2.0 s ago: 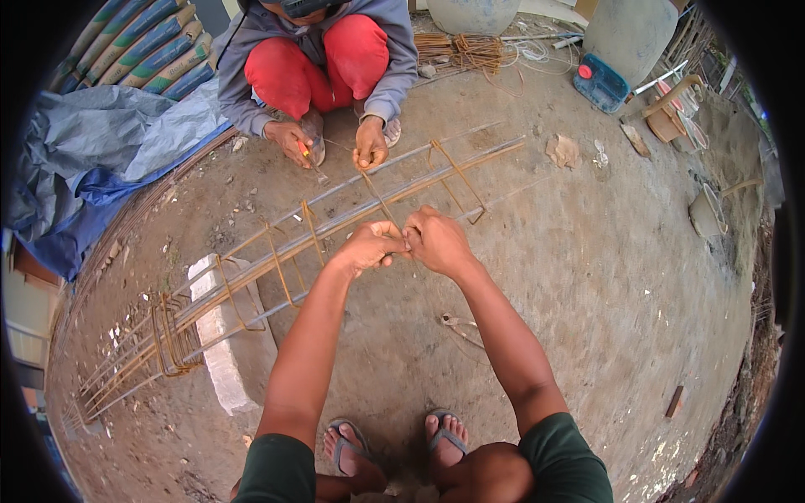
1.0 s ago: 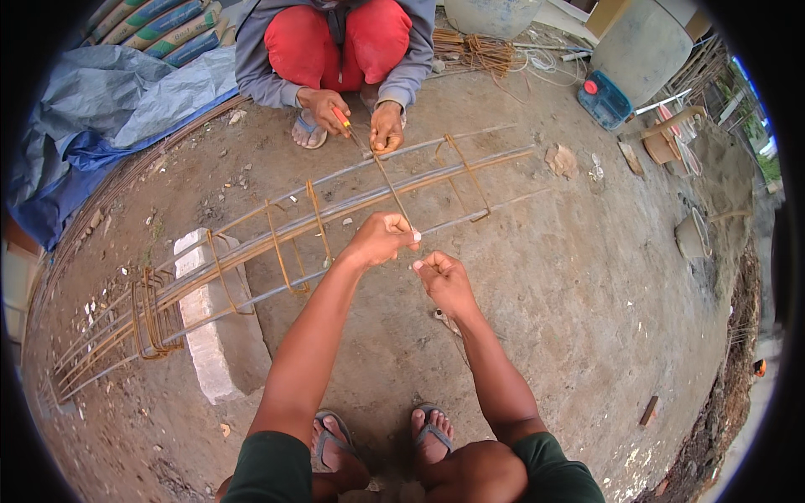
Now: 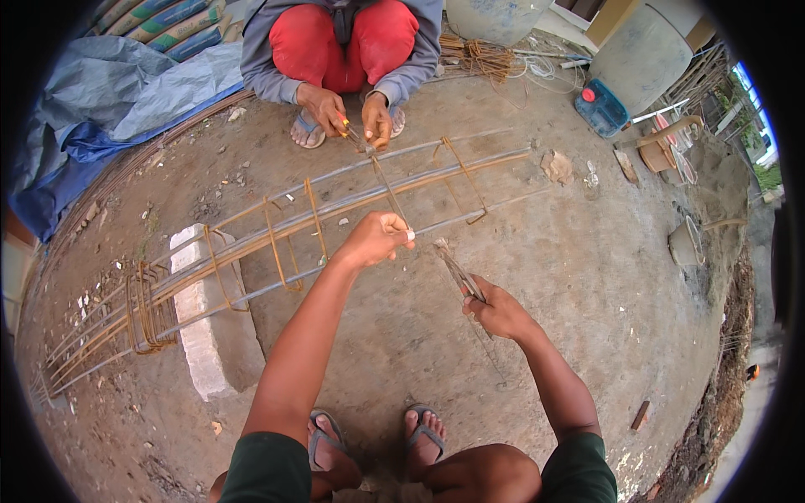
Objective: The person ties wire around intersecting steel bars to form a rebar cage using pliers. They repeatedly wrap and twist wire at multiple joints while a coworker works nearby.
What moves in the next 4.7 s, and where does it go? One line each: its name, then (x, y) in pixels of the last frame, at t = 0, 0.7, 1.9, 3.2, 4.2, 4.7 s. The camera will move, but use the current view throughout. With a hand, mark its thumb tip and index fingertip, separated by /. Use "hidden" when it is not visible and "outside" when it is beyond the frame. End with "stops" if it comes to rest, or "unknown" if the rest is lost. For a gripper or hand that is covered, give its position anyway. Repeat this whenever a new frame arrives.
long steel tying pliers: (460, 275) (452, 257) (447, 269) (447, 291) (436, 269) (402, 360)
thin tie wire: (475, 329) (475, 329) (471, 325) (540, 350) (525, 305) (421, 382)
rusty rectangular rebar stirrup: (316, 220) (316, 220) (316, 220) (316, 220) (316, 220) (280, 235)
left hand: (414, 234)/(408, 238) (416, 232)/(411, 237) (416, 236)/(410, 241) (422, 233)/(412, 245) (295, 285)/(289, 257) (296, 288)/(302, 260)
right hand: (467, 299)/(465, 283) (483, 289)/(471, 246) (446, 289)/(462, 296) (452, 315)/(451, 321) (447, 297)/(461, 296) (399, 367)/(402, 376)

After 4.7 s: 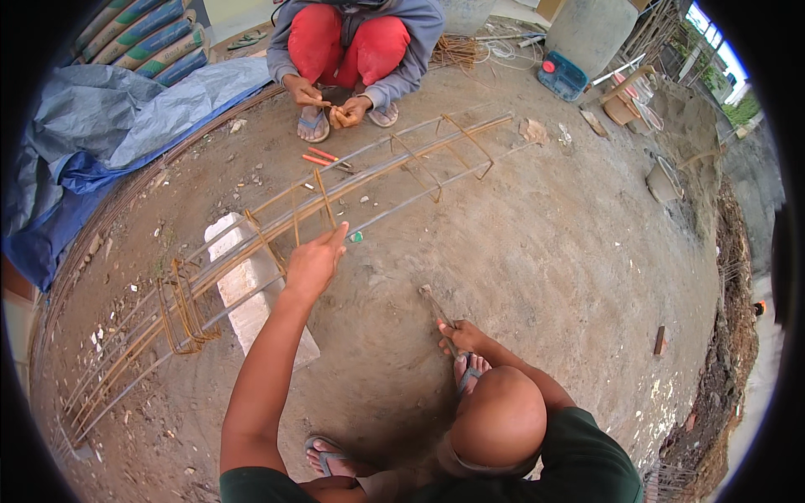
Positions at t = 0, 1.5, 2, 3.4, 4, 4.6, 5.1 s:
long steel tying pliers: (439, 316) (512, 295) stops
thin tie wire: (459, 334) (402, 314) (370, 267) (393, 242) (385, 233) (378, 225) (382, 246)
rusty rectangular rebar stirrup: (326, 201) (342, 191) (346, 195) (351, 205) (344, 188) (347, 189) (352, 191)
left hand: (342, 251)/(344, 226) (373, 232)/(368, 213) (370, 225)/(345, 211) (375, 235)/(366, 239) (373, 226)/(365, 232) (376, 225)/(368, 226) (377, 221)/(370, 228)
right hand: (437, 323)/(440, 334) (403, 303)/(389, 306) (365, 245)/(357, 249) (392, 233)/(384, 233) (369, 220)/(362, 220) (374, 210)/(378, 206) (378, 238)/(383, 236)

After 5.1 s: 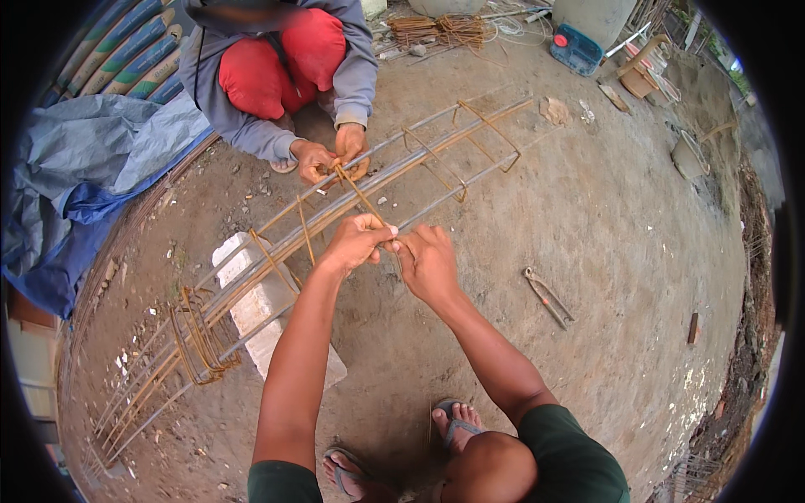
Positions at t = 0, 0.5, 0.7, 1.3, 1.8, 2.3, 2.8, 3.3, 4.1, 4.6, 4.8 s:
long steel tying pliers: (547, 296) (547, 296) (547, 296) (537, 300) (439, 257) (420, 252) (421, 286) (433, 229) (443, 251) (453, 246) (432, 259)
thin tie wire: (402, 258) (440, 265) (428, 283) hidden hidden hidden hidden hidden hidden hidden hidden
left hand: (394, 228)/(387, 236) (394, 226)/(388, 236) (388, 229)/(380, 240) (371, 233)/(358, 221) (332, 290)/(324, 261) (390, 229)/(388, 238) (394, 230)/(389, 243) (394, 226)/(388, 242) (408, 220)/(404, 230) (407, 219)/(405, 225) (401, 219)/(401, 226)
right hand: (397, 248)/(403, 246) (426, 236)/(431, 250) (412, 258)/(413, 282) (533, 307)/(545, 300) (455, 281)/(446, 250) (455, 276)/(437, 240) (438, 282)/(425, 303) (465, 222)/(464, 213) (467, 274)/(474, 265) (470, 257)/(485, 260) (444, 278)/(460, 289)

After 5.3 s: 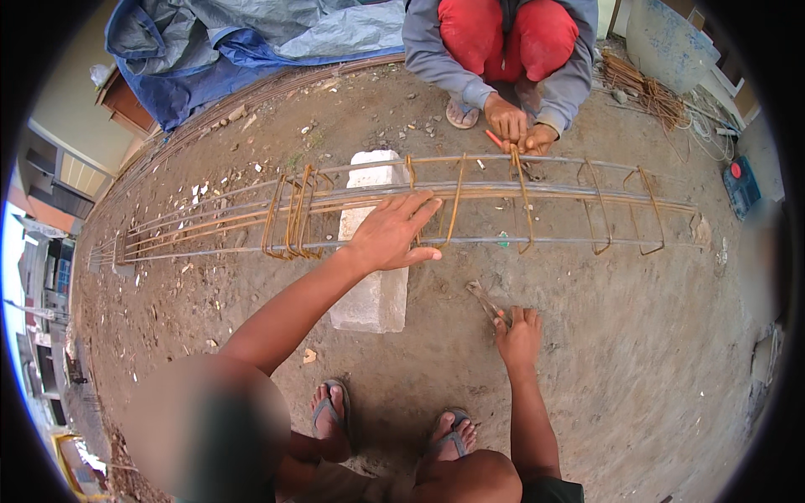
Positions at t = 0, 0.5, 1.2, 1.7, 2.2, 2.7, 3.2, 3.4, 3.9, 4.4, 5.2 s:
long steel tying pliers: (487, 306) (501, 313) stops
thin tie wire: hidden hidden hidden hidden hidden hidden hidden hidden hidden (539, 375) (440, 290)
rusty rectangular rebar stirrup: (457, 199) (457, 199) (457, 199) (441, 178) (425, 176) (424, 174) (430, 181) (453, 193) (447, 190) (453, 196) (438, 198)
rusty rectangular rebar stirrup: (413, 182) (398, 191) (400, 199) (394, 197) (381, 175) (317, 191) (338, 199) (343, 196) (332, 181) (334, 202) (334, 202)
left hand: (437, 251)/(435, 206) (410, 243)/(402, 206) (416, 182)/(420, 191) (408, 184)/(419, 186) (391, 171)/(399, 183) (327, 180)/(334, 189) (350, 199)/(353, 201) (355, 213)/(347, 197) (349, 215)/(339, 182) (450, 253)/(460, 228) (447, 247)/(457, 224)
right hand: (499, 312)/(517, 308) (474, 312)/(484, 310) (488, 231)/(504, 231) (451, 176)/(458, 192) (439, 171)/(431, 184) (442, 167)/(431, 180) (441, 177)/(443, 191) (462, 197)/(470, 208) (452, 195)/(459, 203) (518, 374)/(523, 378) (447, 284)/(442, 281)

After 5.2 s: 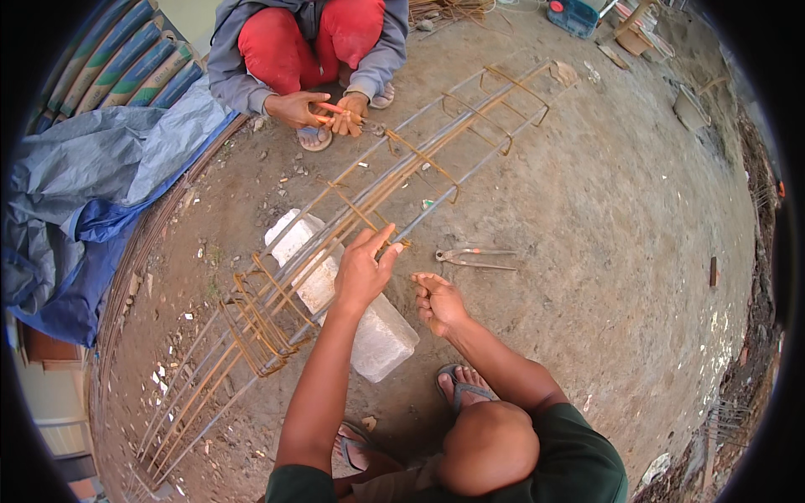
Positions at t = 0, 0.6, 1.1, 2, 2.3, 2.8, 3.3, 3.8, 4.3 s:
thin tie wire: (419, 284) (399, 276) (404, 276) (379, 239) (406, 250) (411, 252) (408, 237) (405, 249) (430, 261)
left hand: (399, 247)/(391, 224) (395, 248)/(378, 230) (397, 250)/(370, 221) (395, 248)/(385, 248) (396, 252)/(389, 254) (399, 251)/(394, 253) (402, 242)/(396, 247) stops
right hand: (420, 276)/(414, 277) (400, 265)/(393, 265) (400, 266)/(396, 273) (379, 234)/(378, 229) (409, 248)/(405, 248) (407, 240)/(406, 243) (403, 239)/(398, 237) (402, 243)/(408, 243) (420, 258)/(427, 251)

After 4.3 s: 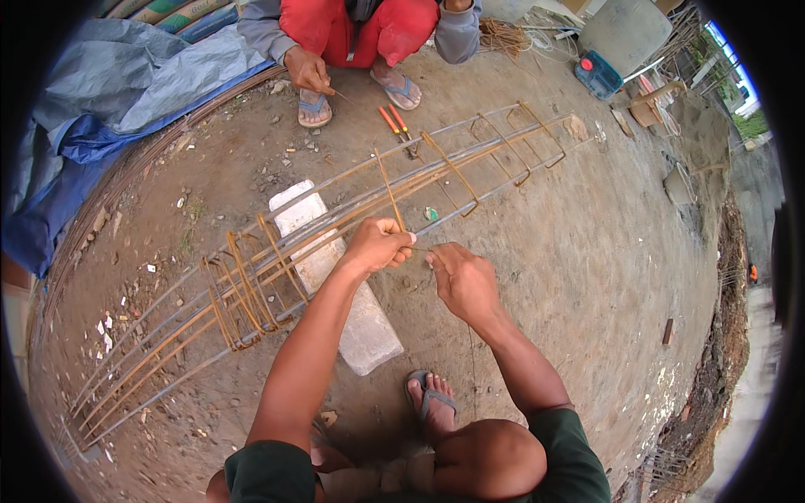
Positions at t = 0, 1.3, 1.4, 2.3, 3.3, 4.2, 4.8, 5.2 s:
long steel tying pliers: hidden (441, 297) (441, 289) (438, 299) (453, 239) (448, 275) (445, 369) (388, 417)
rusty rectangular rebar stirrup: (391, 196) (381, 203) (379, 205) (380, 205) (380, 204) (384, 213) stops
left hand: (415, 236)/(405, 243) (410, 235)/(399, 234) (409, 237)/(398, 235) (411, 235)/(401, 233) (411, 232)/(401, 235) (298, 364)/(296, 347) (312, 328)/(302, 314) (324, 303)/(309, 305)
right hand: (429, 260)/(436, 255) (443, 321)/(436, 314) (446, 319)/(441, 299) (442, 342)/(436, 326) (484, 235)/(483, 224) (469, 312)/(477, 306) (465, 372)/(460, 389) (408, 426)/(418, 432)

